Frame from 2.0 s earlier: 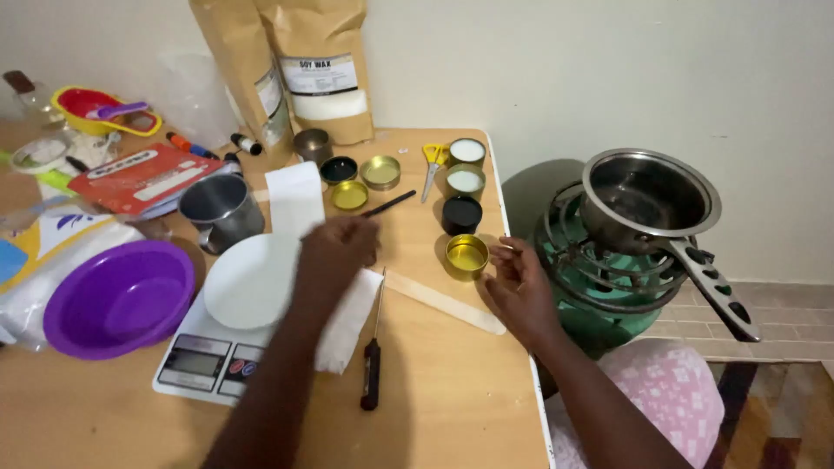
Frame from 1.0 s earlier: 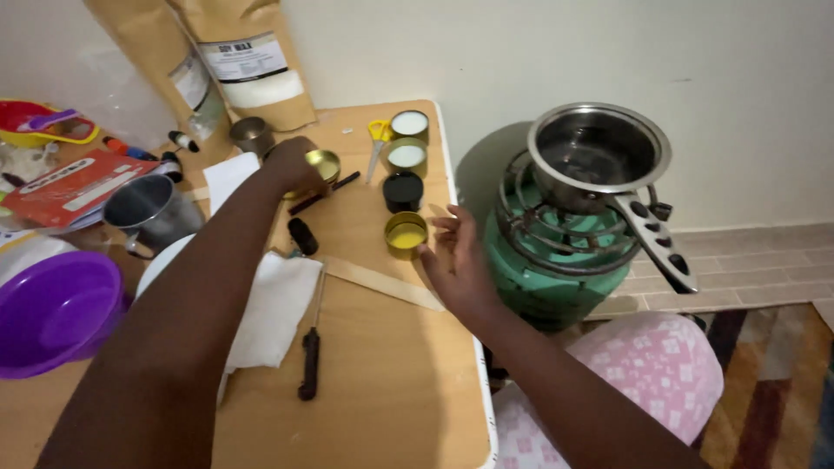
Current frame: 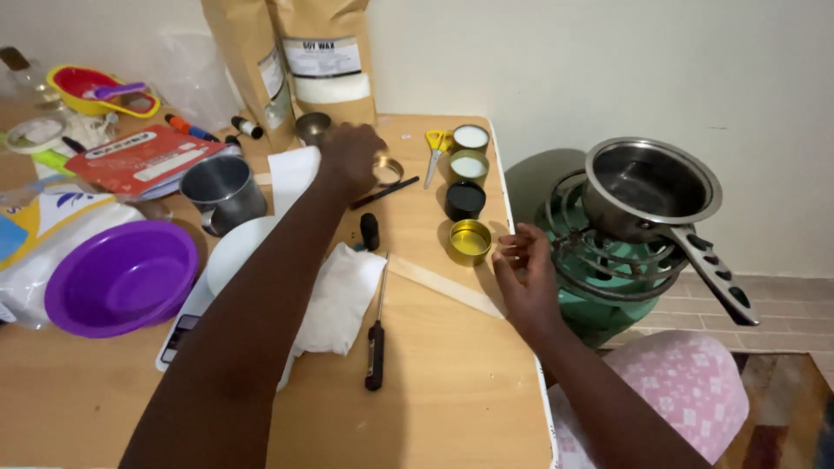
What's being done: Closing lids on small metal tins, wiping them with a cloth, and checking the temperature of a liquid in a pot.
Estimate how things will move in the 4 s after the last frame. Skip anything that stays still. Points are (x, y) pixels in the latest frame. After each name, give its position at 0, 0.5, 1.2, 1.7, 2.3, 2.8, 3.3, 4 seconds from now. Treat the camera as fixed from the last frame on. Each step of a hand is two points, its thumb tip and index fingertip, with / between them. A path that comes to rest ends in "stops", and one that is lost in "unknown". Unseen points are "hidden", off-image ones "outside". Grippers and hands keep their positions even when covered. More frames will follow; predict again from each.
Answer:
copper tin lid: (387, 171) (389, 160) (524, 178) (528, 191) (552, 251) (534, 329) (568, 334) (529, 333)
bronze tin of white wax: (470, 139) (470, 139) (471, 137) (467, 178) (462, 243) (468, 333) (468, 316) (449, 293)
left hand: (371, 178)/(375, 161) (382, 160)/(377, 163) (466, 135)/(455, 123) (481, 143)/(468, 133) (470, 270)/(469, 221) (464, 390)/(468, 291) (452, 314)/(466, 313) (435, 286)/(449, 271)
right hand: (496, 256)/(519, 229) (496, 255)/(517, 225) (550, 152)/(506, 164) (564, 170)/(504, 174) (595, 238)/(536, 223) (569, 309)/(517, 299) (611, 333)/(560, 302) (559, 332)/(520, 300)

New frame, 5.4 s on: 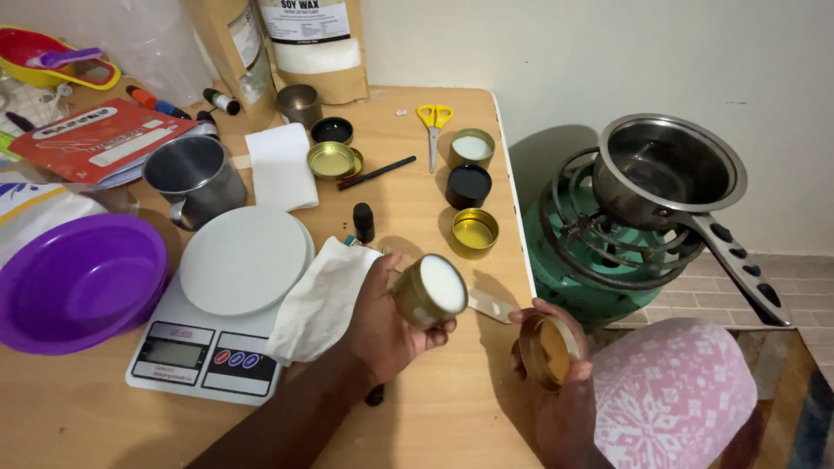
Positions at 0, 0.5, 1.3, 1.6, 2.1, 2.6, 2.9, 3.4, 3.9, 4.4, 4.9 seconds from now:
copper tin lid: (549, 349) (542, 351) (536, 344) (538, 342) (533, 347) (470, 283) (469, 297) (467, 311) (461, 307) (486, 283) (500, 291)
bronze tin of white wax: (431, 290) (420, 315) hidden hidden (461, 289) (447, 284) (448, 296) (450, 311) (450, 308) (473, 304) (492, 315)
left hand: (401, 253)/(444, 281) (416, 258)/(467, 288) (568, 363)/(537, 389) unknown
right hand: (589, 364)/(537, 307) (585, 361)/(530, 312) (574, 348)/(529, 303) (577, 338)/(531, 301) (564, 340)/(527, 305) (460, 304)/(477, 238) (456, 319)/(467, 247) (465, 338)/(463, 273) (462, 330)/(461, 268) (453, 330)/(489, 271) (491, 341)/(499, 287)

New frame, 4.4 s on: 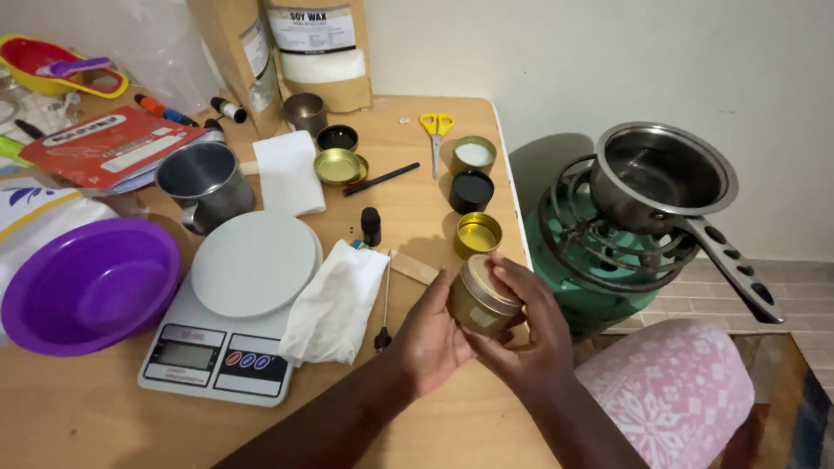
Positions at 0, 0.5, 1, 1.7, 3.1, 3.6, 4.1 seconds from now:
copper tin lid: (494, 280) (508, 287) (509, 294) (514, 300) (499, 211) (479, 95) (470, 109)
bronze tin of white wax: (481, 301) (500, 310) (506, 317) (508, 324) (480, 225) (471, 108) (466, 124)
left hand: (446, 266)/(503, 273) (499, 338)/(498, 276) (494, 332)/(496, 281) (507, 335)/(509, 280) (491, 305)/(423, 206) (475, 288)/(480, 292) (482, 288)/(485, 297)
right hand: (463, 325)/(497, 268) (499, 336)/(505, 285) (508, 345)/(520, 284) (517, 357)/(533, 292) (484, 245)/(507, 188) (469, 117)/(489, 87) (488, 96)/(504, 86)

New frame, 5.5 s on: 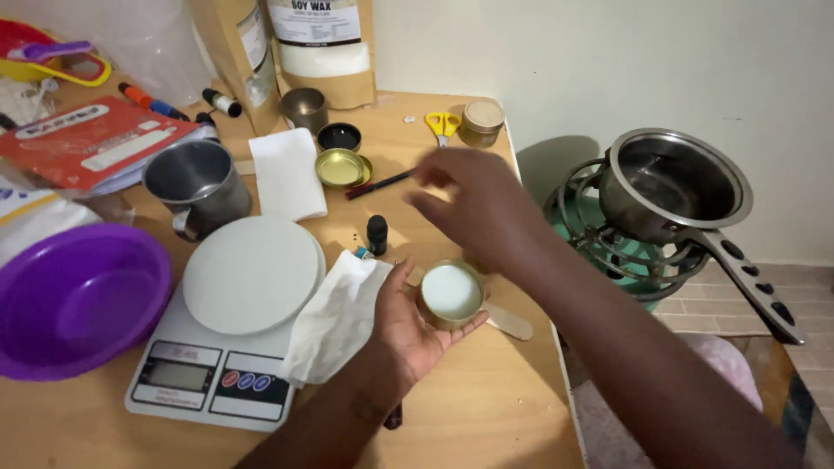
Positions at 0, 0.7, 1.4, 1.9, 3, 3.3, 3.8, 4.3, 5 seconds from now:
pale gold tin lid: (339, 167) (376, 141) (537, 320) (549, 337) (512, 343) (517, 339) (505, 314) (506, 326) (511, 307)
pale gold tin of white wax: (451, 294) (463, 325) (488, 324) (487, 317) (476, 328) (482, 325) (493, 330) (489, 327) (497, 322)
left hand: (414, 254)/(453, 270) (438, 271)/(475, 289) (491, 288)/(531, 295) (477, 279)/(518, 283) (491, 299)/(496, 307) (503, 313)/(505, 305) (469, 282)/(501, 288) (513, 334)/(505, 298) (459, 273)/(497, 269)
right hand: (414, 200)/(414, 174) (390, 154)/(390, 153) (582, 292)/(519, 289) (528, 376)/(559, 294) (496, 383)/(525, 316) (497, 382)/(528, 300) (489, 371)/(544, 279) (505, 363)/(516, 295) (490, 383)/(548, 278)

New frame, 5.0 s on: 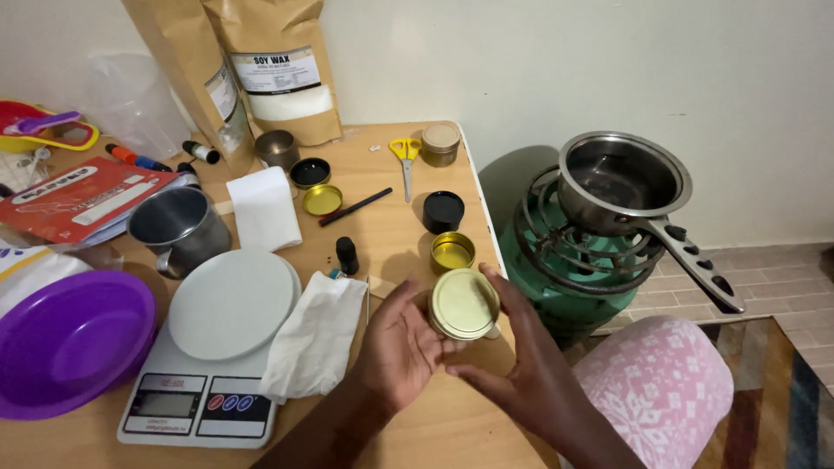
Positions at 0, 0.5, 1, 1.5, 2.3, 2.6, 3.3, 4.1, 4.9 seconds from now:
pale gold tin lid: (464, 302) (474, 304) (493, 216) (457, 161) (448, 166) stops
pale gold tin of white wax: (460, 320) (467, 320) (480, 233) (454, 175) (448, 179) stops
yellow gold tin lid: (322, 201) (322, 201) (322, 201) (322, 201) (322, 201) (322, 201) (331, 178) (438, 276) (385, 244)
left hand: (414, 277)/(453, 271) (395, 275)/(465, 286) (383, 268)/(459, 272) (380, 266)/(440, 259) (386, 274)/(403, 269) (358, 284)/(407, 298) (357, 290)/(410, 315) (389, 277)/(438, 274) (448, 338)/(416, 357)
right hand: (449, 373)/(489, 272) (466, 349)/(509, 266) (493, 251)/(516, 189) (456, 187)/(461, 147) (390, 188)/(421, 202) (363, 212)/(339, 215) (318, 194)/(330, 161) (433, 311)/(432, 244) (331, 181)/(320, 170)

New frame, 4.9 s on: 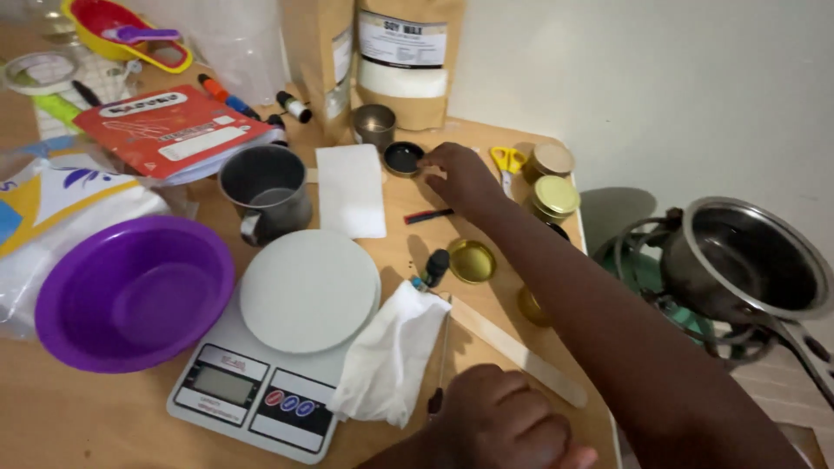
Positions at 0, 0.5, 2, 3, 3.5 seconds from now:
black tin lid: (403, 158) (460, 184) (572, 401) outside (772, 265)
shiny gold tin lid: hidden (444, 188) (427, 188) (435, 188) (435, 188)
left hand: (597, 437)/(538, 439) (515, 330)/(484, 288) (420, 194)/(397, 185) (747, 464)/(701, 457) (729, 436)/(675, 435)
right hand: (429, 178)/(419, 163) (472, 218)/(473, 222) (571, 398)/(563, 380) outside (789, 244)/(804, 234)

